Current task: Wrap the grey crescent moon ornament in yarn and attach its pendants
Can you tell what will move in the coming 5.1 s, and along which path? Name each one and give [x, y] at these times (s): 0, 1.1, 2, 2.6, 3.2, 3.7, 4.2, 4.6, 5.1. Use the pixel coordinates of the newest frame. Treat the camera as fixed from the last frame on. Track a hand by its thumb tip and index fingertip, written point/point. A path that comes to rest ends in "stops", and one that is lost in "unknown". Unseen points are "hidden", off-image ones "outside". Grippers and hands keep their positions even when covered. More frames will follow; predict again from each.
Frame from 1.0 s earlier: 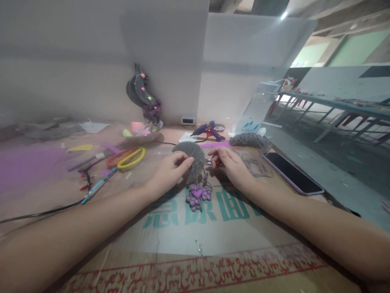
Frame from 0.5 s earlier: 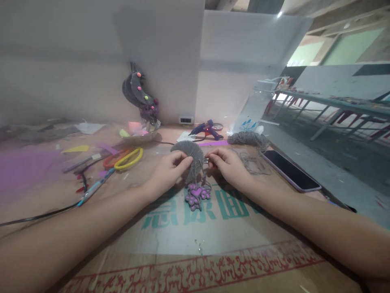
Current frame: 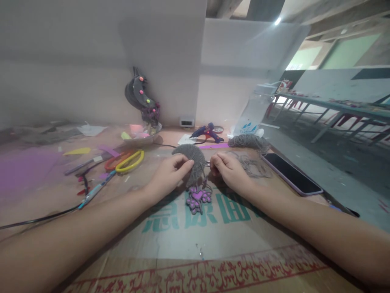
left hand: [194, 161]/[189, 172] [194, 162]/[188, 172] [188, 158]/[185, 164] [189, 158]/[188, 162] [190, 159]/[188, 163] [191, 160]/[190, 162] [190, 158]/[189, 163] [189, 158]/[187, 163] [197, 164]/[194, 169]
right hand: [211, 156]/[214, 170] [213, 159]/[210, 161] [214, 159]/[206, 149] [209, 165]/[205, 159] [209, 164]/[205, 159] [209, 165]/[206, 160] [210, 163]/[205, 158] [210, 164]/[206, 158] [206, 166]/[207, 171]

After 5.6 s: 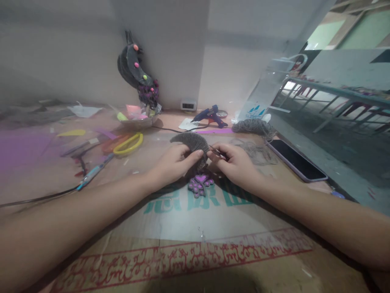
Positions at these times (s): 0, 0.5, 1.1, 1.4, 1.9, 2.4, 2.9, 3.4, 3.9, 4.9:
grey yarn crescent moon with purple pendants: [200, 149] [199, 145] [196, 143] [197, 144] [197, 144] [197, 144] [198, 144] [199, 146] [198, 144] [209, 139]
small black thread snips: [219, 153] [216, 146] [212, 150] [212, 149] [212, 149] [212, 148] [212, 150] [212, 151] [222, 140] [230, 141]
left hand: [203, 151]/[188, 165] [198, 146]/[189, 157] [194, 142]/[183, 153] [195, 143]/[184, 153] [195, 144]/[184, 153] [194, 143]/[184, 153] [196, 145]/[188, 155] [197, 146]/[186, 156] [195, 144]/[184, 153] [205, 159]/[206, 160]
right hand: [209, 154]/[208, 158] [213, 152]/[208, 143] [214, 152]/[212, 146] [214, 150]/[211, 145] [214, 150]/[211, 146] [214, 150]/[210, 145] [212, 153]/[209, 147] [213, 153]/[209, 148] [219, 143]/[215, 138] [219, 140]/[221, 150]

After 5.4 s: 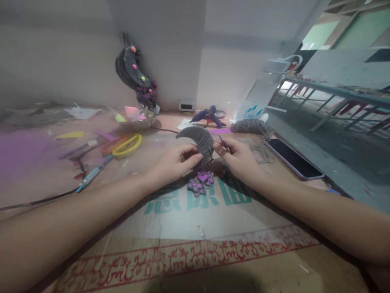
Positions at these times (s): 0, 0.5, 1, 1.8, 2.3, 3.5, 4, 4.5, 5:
grey yarn crescent moon with purple pendants: [205, 143] [204, 145] [211, 135] [211, 136] [202, 148] [200, 152] [199, 154] [201, 161] [200, 159]
small black thread snips: [225, 145] [223, 144] [232, 136] [231, 136] [221, 149] [218, 152] [218, 152] [225, 151] [219, 150]
left hand: [202, 156]/[197, 164] [199, 149]/[193, 164] [201, 153]/[199, 159] [200, 154]/[199, 163] [200, 146]/[196, 151] [198, 146]/[187, 158] [199, 146]/[194, 154] [202, 152]/[193, 164] [200, 149]/[195, 161]
right hand: [214, 144]/[213, 151] [213, 145]/[213, 153] [220, 135]/[224, 147] [218, 136]/[222, 147] [210, 149]/[212, 158] [207, 155]/[217, 164] [207, 154]/[211, 162] stops

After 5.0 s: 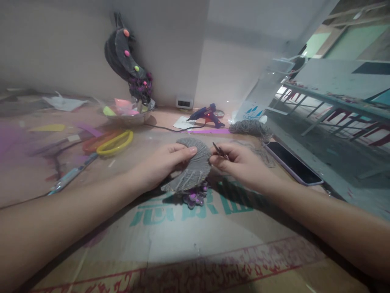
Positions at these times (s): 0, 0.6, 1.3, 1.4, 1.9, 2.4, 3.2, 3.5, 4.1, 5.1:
grey yarn crescent moon with purple pendants: [199, 161] [200, 166] [201, 167] [201, 167] [201, 168] [202, 168] [201, 168] [201, 168] [203, 168] [207, 164]
small black thread snips: [221, 152] [221, 159] [218, 161] [217, 162] [217, 163] [220, 161] [217, 162] [218, 161] [225, 156] [228, 156]
left hand: [199, 150]/[192, 164] [201, 155]/[187, 170] [202, 157]/[190, 171] [203, 158]/[191, 171] [202, 159]/[192, 171] [203, 157]/[191, 170] [202, 158]/[190, 171] [202, 158]/[191, 170] [204, 157]/[190, 171] [205, 161]/[197, 171]
right hand: [208, 157]/[211, 163] [224, 161]/[215, 157] [224, 161]/[215, 157] [225, 160]/[215, 157] [224, 162]/[215, 160] [223, 165]/[214, 156] [223, 164]/[213, 157] [223, 162]/[214, 159] [225, 162]/[216, 152] [213, 160]/[219, 169]

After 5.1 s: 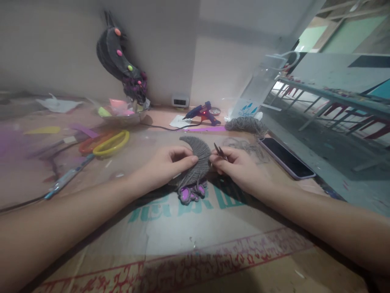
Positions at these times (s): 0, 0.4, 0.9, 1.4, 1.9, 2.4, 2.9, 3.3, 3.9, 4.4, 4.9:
grey yarn crescent moon with purple pendants: [201, 161] [201, 163] [197, 165] [200, 164] [200, 166] [201, 163] [200, 167] [198, 165] [199, 168] stops
small black thread snips: [221, 153] [219, 155] [217, 158] [221, 154] [221, 156] [224, 153] [222, 156] [216, 152] [205, 165] stops
left hand: [199, 159]/[192, 168] [200, 160]/[190, 169] [198, 153]/[186, 167] [201, 159]/[190, 169] [199, 166]/[200, 168] [199, 158]/[191, 170] [198, 154]/[188, 169] [196, 152]/[185, 168] [198, 156]/[187, 174] stops
right hand: [207, 158]/[213, 165] [206, 159]/[216, 170] [204, 162]/[214, 172] [206, 157]/[214, 166] [206, 159]/[213, 168] [208, 157]/[211, 164] [207, 159]/[214, 168] [213, 159]/[210, 151] [216, 164]/[207, 161] stops

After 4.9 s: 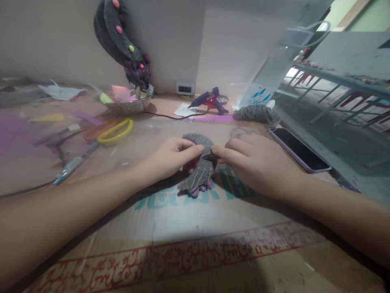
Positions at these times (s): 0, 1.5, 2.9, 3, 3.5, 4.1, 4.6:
grey yarn crescent moon with purple pendants: [206, 159] [207, 159] [207, 159] [206, 159] [206, 159] [207, 159] [206, 150]
small black thread snips: [212, 156] [214, 157] [214, 157] [214, 157] [214, 157] [213, 156] [229, 148]
left hand: [205, 148]/[192, 167] [205, 148]/[193, 167] [205, 147]/[193, 166] [206, 147]/[193, 167] [205, 148]/[193, 167] [205, 147]/[194, 166] [202, 137]/[191, 155]
right hand: [224, 157]/[215, 154] [219, 160]/[214, 152] [222, 158]/[216, 155] [222, 158]/[216, 154] [222, 158]/[216, 155] [222, 156]/[215, 150] [215, 153]/[216, 162]

